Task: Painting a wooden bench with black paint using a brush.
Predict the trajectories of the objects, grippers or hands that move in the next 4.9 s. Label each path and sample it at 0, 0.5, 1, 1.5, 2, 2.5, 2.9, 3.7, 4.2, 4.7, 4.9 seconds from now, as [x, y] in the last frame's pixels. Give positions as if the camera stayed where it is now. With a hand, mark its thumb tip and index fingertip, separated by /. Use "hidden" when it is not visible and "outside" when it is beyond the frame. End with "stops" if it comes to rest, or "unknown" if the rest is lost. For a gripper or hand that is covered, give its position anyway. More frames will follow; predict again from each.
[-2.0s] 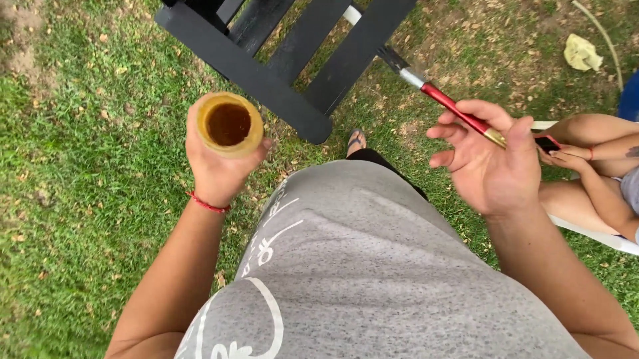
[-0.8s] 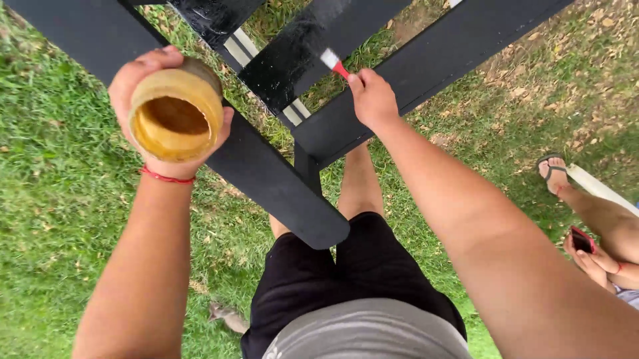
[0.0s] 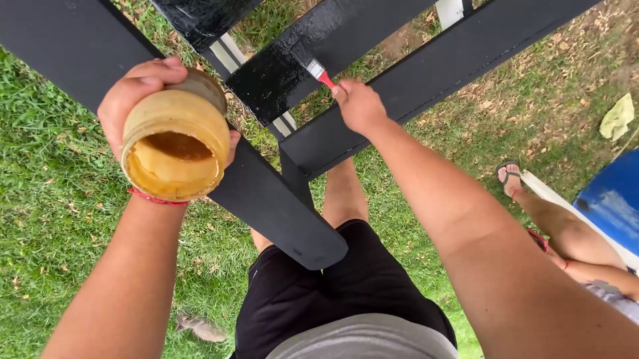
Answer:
yellowish jar of amber liquid: [177, 138] [179, 137] [178, 137] [181, 142] [179, 134] [177, 132] [179, 134] [177, 133] [176, 117] stops
red-handled paintbrush: [326, 79] [331, 78] [329, 68] [337, 65] [367, 54] [297, 95] [355, 35] [356, 64] [307, 113] [328, 80] [278, 135]
left hand: [233, 139]/[156, 89] [236, 137]/[158, 87] [190, 145]/[157, 86] [189, 131]/[163, 88] [183, 111]/[158, 80] [179, 106]/[153, 78] [182, 110]/[155, 78] [227, 131]/[157, 82] [235, 126]/[159, 62] [235, 126]/[162, 61] [240, 125]/[163, 57]
right hand: [335, 87]/[340, 103] [341, 81]/[340, 96] [337, 73]/[333, 70] [346, 67]/[356, 82] [371, 63]/[373, 74] [323, 114]/[311, 110] [362, 44]/[366, 53] [365, 74]/[354, 79] [313, 117]/[314, 133] [335, 95]/[323, 104] [286, 138]/[294, 155]

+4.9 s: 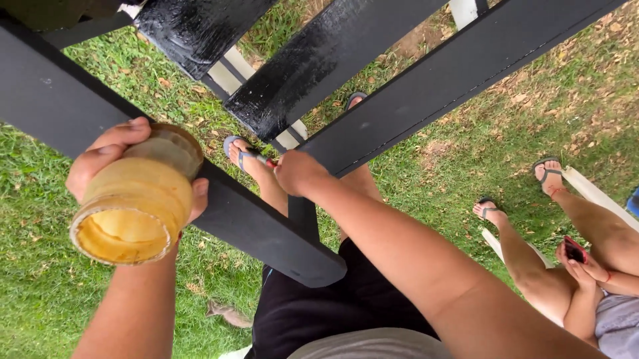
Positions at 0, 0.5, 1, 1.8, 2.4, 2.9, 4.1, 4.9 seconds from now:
yellowish jar of amber liquid: [137, 193] [145, 199] [153, 203] [124, 222] hidden outside outside outside
red-handled paintbrush: [271, 164] [380, 31] [365, 9] [524, 260] outside outside outside outside
left hand: [204, 188]/[115, 147] [203, 185]/[114, 158] [145, 199]/[133, 157] [164, 240]/[118, 211] unknown
right hand: [279, 165]/[287, 183] [384, 51]/[383, 57] [373, 28]/[377, 38] [533, 287]/[513, 263] outside outside outside outside

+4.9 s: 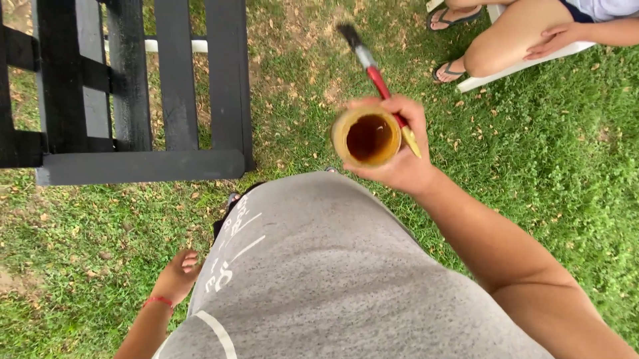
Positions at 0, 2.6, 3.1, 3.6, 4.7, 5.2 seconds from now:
yellowish jar of amber liquid: [365, 137] [421, 121] [410, 134] [419, 116] [406, 138] [390, 152]
red-handled paintbrush: [380, 87] hidden [440, 99] [451, 69] [426, 93] [415, 102]
right hand: [346, 167]/[381, 108] [406, 144]/[422, 87] [385, 159]/[442, 114] [383, 148]/[458, 97] [375, 170]/[428, 111] [364, 187]/[414, 124]

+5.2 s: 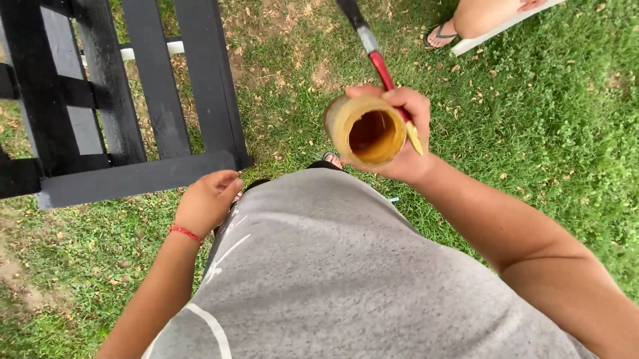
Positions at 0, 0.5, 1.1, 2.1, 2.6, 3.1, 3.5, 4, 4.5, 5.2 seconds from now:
yellowish jar of amber liquid: [364, 129] [352, 142] [351, 146] [354, 147] [351, 151] [351, 152] [353, 147] [356, 148] [346, 155] [251, 158]
red-handled paintbrush: [382, 73] [366, 95] [364, 95] [365, 94] [361, 98] [363, 98] [368, 97] [371, 96] [359, 103] [237, 96]
left hand: [242, 185]/[237, 178] [228, 207]/[224, 193] [218, 210]/[214, 197] [211, 212]/[207, 197] [213, 215]/[208, 201] [215, 212]/[210, 197] [217, 214]/[211, 200] [217, 213]/[212, 200] [237, 201]/[231, 174] [286, 180]/[216, 109]
right hand: [344, 167]/[384, 96] [333, 177]/[367, 113] [335, 180]/[369, 119] [342, 181]/[368, 119] [336, 184]/[365, 122] [341, 189]/[367, 123] [335, 183]/[371, 120] [341, 184]/[375, 118] [330, 195]/[364, 125] [272, 219]/[252, 112]

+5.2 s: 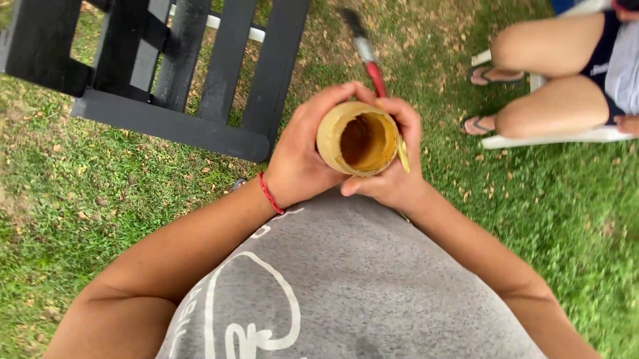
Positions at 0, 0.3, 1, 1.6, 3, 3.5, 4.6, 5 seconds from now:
yellowish jar of amber liquid: [357, 139] [319, 142] [322, 131] [207, 88] [127, 24] outside [188, 49] [161, 78]
red-handled paintbrush: [377, 85] [435, 120] [553, 65] [297, 51] outside outside outside [228, 7]
left hand: [374, 169]/[353, 88] [334, 162]/[319, 112] [341, 136]/[299, 107] [217, 85]/[172, 60] [145, 28]/[96, 9] outside [191, 44]/[174, 46] [178, 75]/[147, 72]
right hand: [346, 197]/[381, 103] [443, 160]/[436, 142] outside/[592, 46] [282, 70]/[289, 34] outside outside outside [231, 4]/[224, 1]

